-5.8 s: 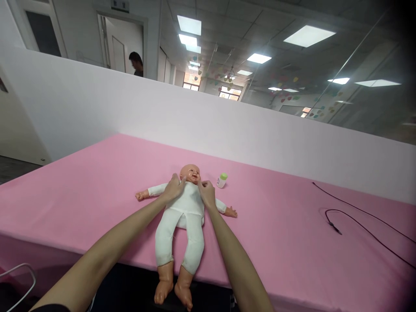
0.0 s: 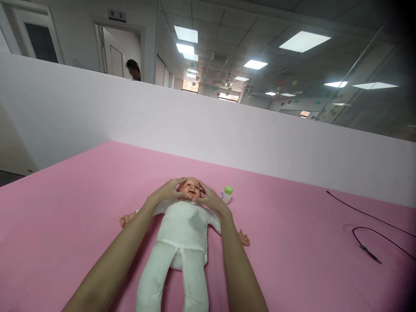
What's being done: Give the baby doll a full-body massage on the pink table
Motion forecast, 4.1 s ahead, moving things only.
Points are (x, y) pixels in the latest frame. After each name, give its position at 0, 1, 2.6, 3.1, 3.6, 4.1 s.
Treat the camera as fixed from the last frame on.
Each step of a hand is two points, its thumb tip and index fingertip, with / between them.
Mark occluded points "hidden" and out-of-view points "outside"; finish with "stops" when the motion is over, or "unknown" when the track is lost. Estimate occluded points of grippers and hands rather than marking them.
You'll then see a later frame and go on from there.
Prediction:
left hand: (190, 195)/(190, 181) (150, 217)/(147, 214) (148, 186)/(150, 188) (150, 188)/(149, 188) (179, 226)/(182, 225) (145, 187)/(145, 191)
right hand: (193, 199)/(195, 180) (224, 225)/(224, 229) unknown

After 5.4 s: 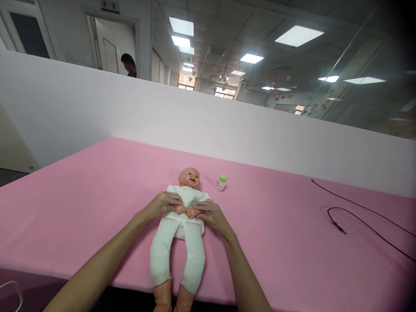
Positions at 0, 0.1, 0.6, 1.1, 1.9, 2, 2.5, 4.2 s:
left hand: (180, 209)/(182, 211) (180, 208)/(181, 209) (148, 179)/(146, 180) unknown
right hand: (197, 214)/(194, 207) (196, 213)/(193, 208) (228, 194)/(228, 193) (196, 211)/(193, 206) (202, 209)/(201, 201) (195, 216)/(193, 209) (230, 193)/(228, 194) (231, 202)/(231, 207)

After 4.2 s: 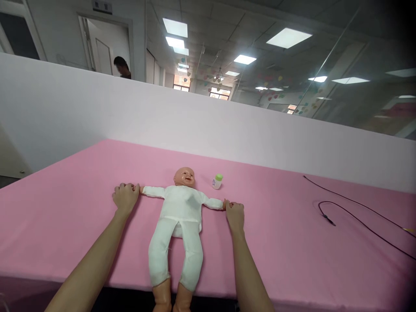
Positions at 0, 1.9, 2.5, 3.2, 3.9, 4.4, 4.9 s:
left hand: (136, 185)/(133, 187) (179, 168)/(200, 171) (167, 196)/(162, 186) (165, 199)/(164, 189) (144, 189)/(141, 186) (162, 168)/(160, 170) (169, 171)/(165, 176)
right hand: (228, 199)/(228, 204) (186, 175)/(189, 162) (201, 197)/(206, 195) (200, 199)/(201, 196) (222, 199)/(226, 201) (210, 180)/(209, 180) (202, 177)/(202, 182)

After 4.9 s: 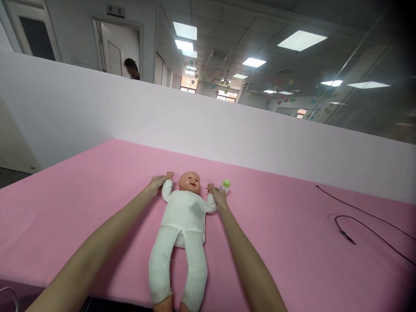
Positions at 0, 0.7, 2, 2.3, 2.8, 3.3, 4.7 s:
left hand: (174, 175)/(170, 180) (169, 191)/(169, 189) (169, 199)/(171, 196) (175, 175)/(173, 181) (169, 197)/(168, 198) (172, 195)/(170, 196) (175, 177)/(168, 182)
right hand: (208, 183)/(207, 189) (212, 201)/(212, 194) (213, 207)/(210, 200) (208, 188)/(207, 191) (215, 208)/(211, 201) (215, 199)/(211, 192) (208, 188)/(207, 192)

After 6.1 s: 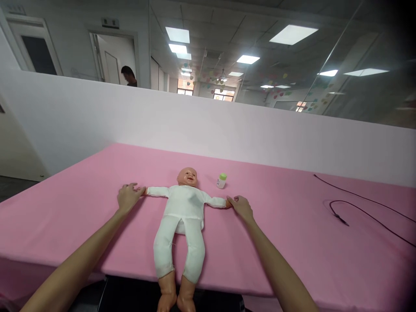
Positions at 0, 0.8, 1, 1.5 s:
left hand: (144, 186)/(138, 185) (208, 166)/(220, 174) (206, 164)/(217, 171) (172, 168)/(197, 162)
right hand: (228, 196)/(232, 200) (225, 183)/(221, 173) (217, 178)/(218, 170) (175, 186)/(183, 165)

